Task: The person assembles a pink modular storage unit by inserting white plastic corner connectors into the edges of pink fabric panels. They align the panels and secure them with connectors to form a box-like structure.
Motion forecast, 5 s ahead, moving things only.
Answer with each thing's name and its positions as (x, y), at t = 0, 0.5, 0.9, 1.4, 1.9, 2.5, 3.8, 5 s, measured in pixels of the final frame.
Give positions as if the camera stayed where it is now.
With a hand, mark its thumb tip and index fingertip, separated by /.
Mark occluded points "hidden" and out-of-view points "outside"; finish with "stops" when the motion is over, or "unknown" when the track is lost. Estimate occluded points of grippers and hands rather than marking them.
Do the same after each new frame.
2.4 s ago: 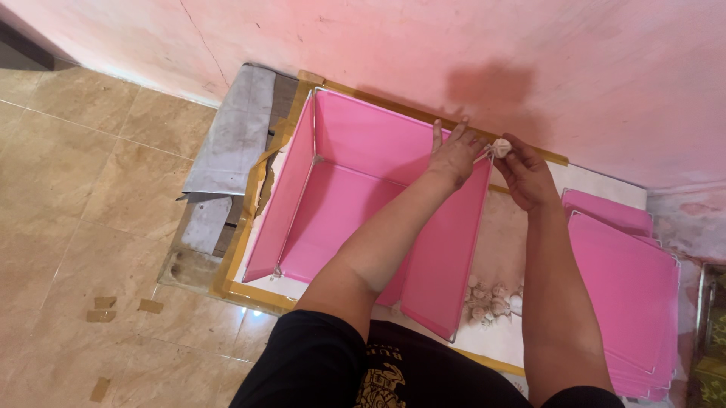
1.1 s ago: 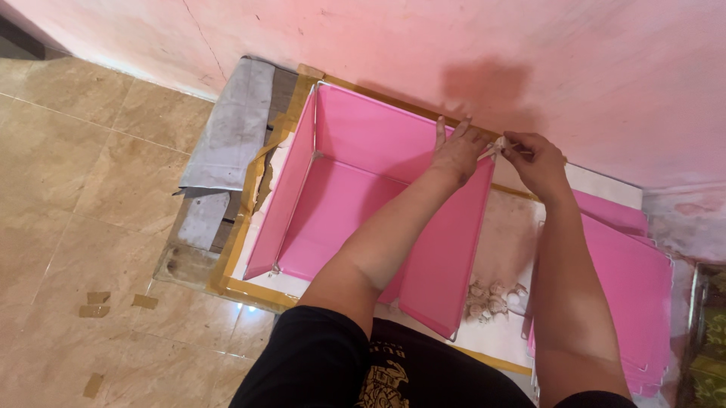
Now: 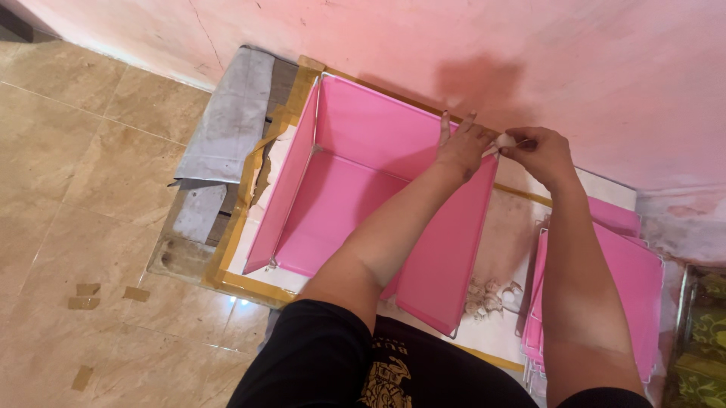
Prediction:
white round plastic connector: (506, 141) (505, 144) (495, 150) (485, 147) (484, 141) (479, 133) (491, 149) (488, 148)
partly assembled pink panel box: (371, 202) (371, 203) (368, 208) (368, 204) (384, 205) (392, 202) (401, 213) (404, 215)
left hand: (476, 151)/(495, 132) (474, 156)/(494, 132) (493, 147)/(490, 142) (484, 144)/(486, 136) (475, 150)/(491, 133) (483, 132)/(477, 128) (496, 148)/(494, 144) (498, 145)/(491, 144)
right hand: (504, 152)/(509, 134) (505, 154)/(509, 137) (491, 160)/(503, 144) (472, 173)/(487, 160) (470, 172)/(476, 162) (467, 174)/(475, 161) (478, 175)/(488, 164) (483, 175)/(482, 176)

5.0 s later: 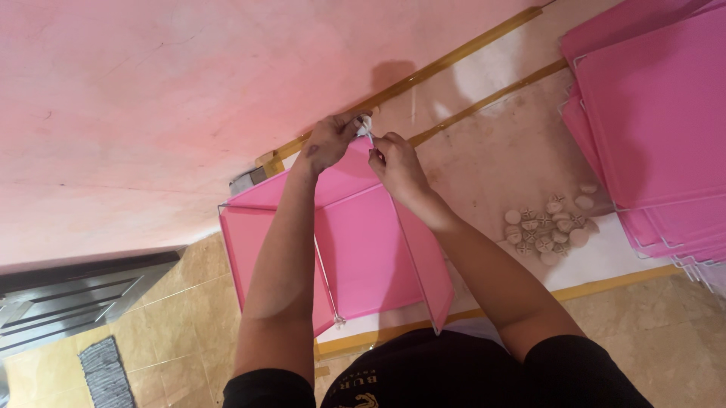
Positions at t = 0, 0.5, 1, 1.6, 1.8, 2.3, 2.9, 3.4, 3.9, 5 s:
white round plastic connector: (363, 125) (367, 125) (366, 127) (367, 129) (366, 130) (357, 131) (334, 143) (315, 150) (332, 144) (308, 162)
partly assembled pink panel box: (332, 244) (334, 243) (334, 244) (335, 243) (336, 243) (333, 240) (330, 247) (327, 251) (331, 247) (318, 235)
left hand: (362, 118)/(369, 114) (363, 125)/(371, 113) (366, 129)/(372, 115) (369, 128)/(373, 121) (368, 128)/(373, 122) (366, 144)/(364, 122) (361, 139)/(364, 137) (359, 138)/(357, 118) (375, 125)/(376, 118) (388, 198)/(385, 177)
right hand: (373, 153)/(377, 153) (374, 153)/(376, 148) (375, 153)/(377, 150) (377, 152)/(378, 148) (377, 151)/(377, 147) (373, 152)/(383, 140) (374, 128)/(370, 121) (375, 133)/(371, 108) (383, 181)/(398, 162) (497, 181)/(508, 180)

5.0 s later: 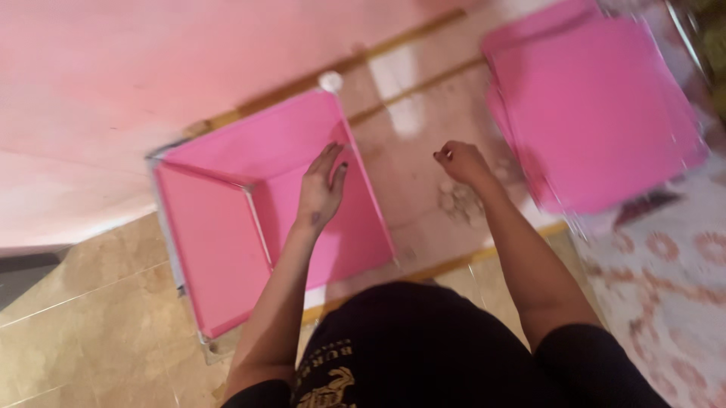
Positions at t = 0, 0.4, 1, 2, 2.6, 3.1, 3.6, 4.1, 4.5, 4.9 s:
white round plastic connector: hidden hidden (405, 158) (220, 203) (185, 127) (183, 140) (188, 141) (192, 142) (194, 143) (188, 143)
partly assembled pink panel box: (278, 210) (278, 210) (278, 210) (278, 210) (328, 192) (332, 196) (338, 195) stops
left hand: (346, 166)/(343, 145) (347, 209)/(345, 191) (259, 263)/(255, 251) (213, 220)/(207, 196) (203, 180)/(193, 175) (192, 182)/(189, 179) (193, 177)/(189, 175) (195, 158)/(190, 168) stops
right hand: (437, 156)/(445, 156) (455, 197)/(459, 186) (393, 163)/(399, 149) (233, 194)/(221, 190) (189, 125)/(181, 119) (187, 140)/(179, 135) (192, 142)/(186, 137) stops

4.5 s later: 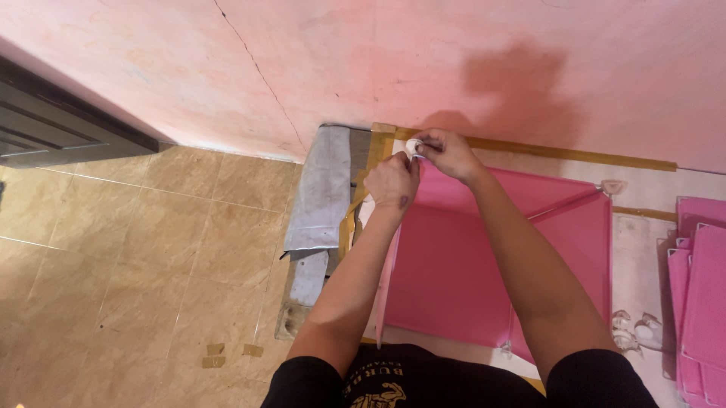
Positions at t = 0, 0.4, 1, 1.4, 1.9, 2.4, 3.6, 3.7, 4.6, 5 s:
partly assembled pink panel box: (499, 258) (499, 260) (502, 257) (502, 260) (506, 256) (509, 256) (513, 263) (513, 263) (515, 266) (517, 267)
left hand: (418, 160)/(406, 169) (420, 160)/(408, 168) (415, 151)/(418, 132) (411, 147)/(413, 134) (399, 149)/(407, 132) (401, 148)/(409, 132) (406, 148)/(419, 138) (406, 149)/(421, 139) (409, 153)/(420, 142) (411, 147)/(420, 143)
right hand: (419, 148)/(414, 141) (419, 147)/(414, 141) (425, 148)/(424, 141) (429, 162)/(430, 147) (430, 158)/(427, 155) (430, 158)/(428, 156) (433, 160)/(432, 158) stops

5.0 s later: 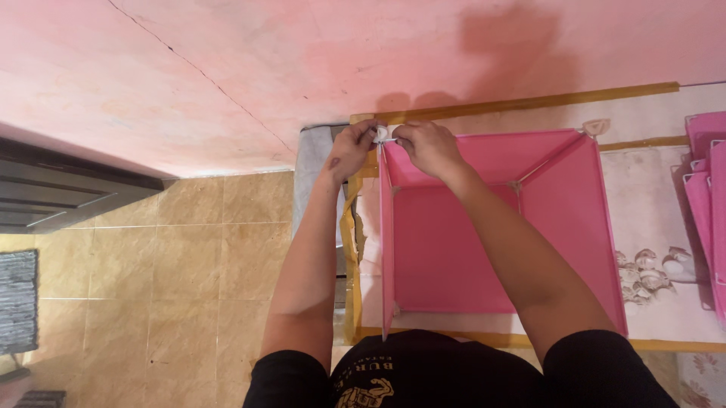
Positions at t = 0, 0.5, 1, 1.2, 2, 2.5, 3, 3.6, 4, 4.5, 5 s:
right hand: (399, 141)/(396, 138) (398, 142)/(397, 139) (404, 143)/(401, 140) (403, 143)/(400, 140) (403, 143)/(400, 140) (403, 141)/(401, 137) (372, 170)/(380, 173) (377, 159)/(389, 162) (399, 145)/(393, 139) (403, 145)/(397, 145) (402, 142)/(396, 145)

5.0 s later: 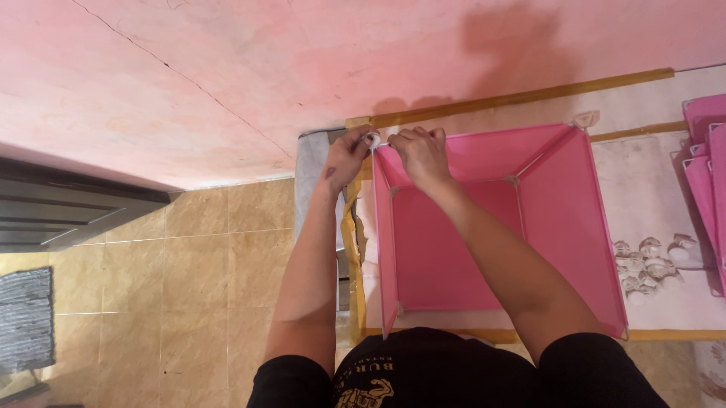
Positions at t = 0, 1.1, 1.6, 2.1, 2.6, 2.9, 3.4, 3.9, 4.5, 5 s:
left hand: (370, 137)/(377, 132) (369, 139)/(370, 130) (367, 137)/(371, 125) (364, 154)/(363, 135) (377, 157)/(366, 132) (378, 159)/(365, 130) (380, 158)/(363, 121) (378, 156)/(367, 121) (362, 130)/(364, 118) (369, 133)/(372, 127)
right hand: (397, 144)/(391, 147) (396, 146)/(391, 148) (389, 147)/(387, 142) (379, 136)/(367, 125) (370, 141)/(365, 129) (370, 141)/(365, 131) (390, 141)/(382, 129) (390, 143)/(380, 136) (394, 143)/(385, 137) (395, 145)/(387, 141)

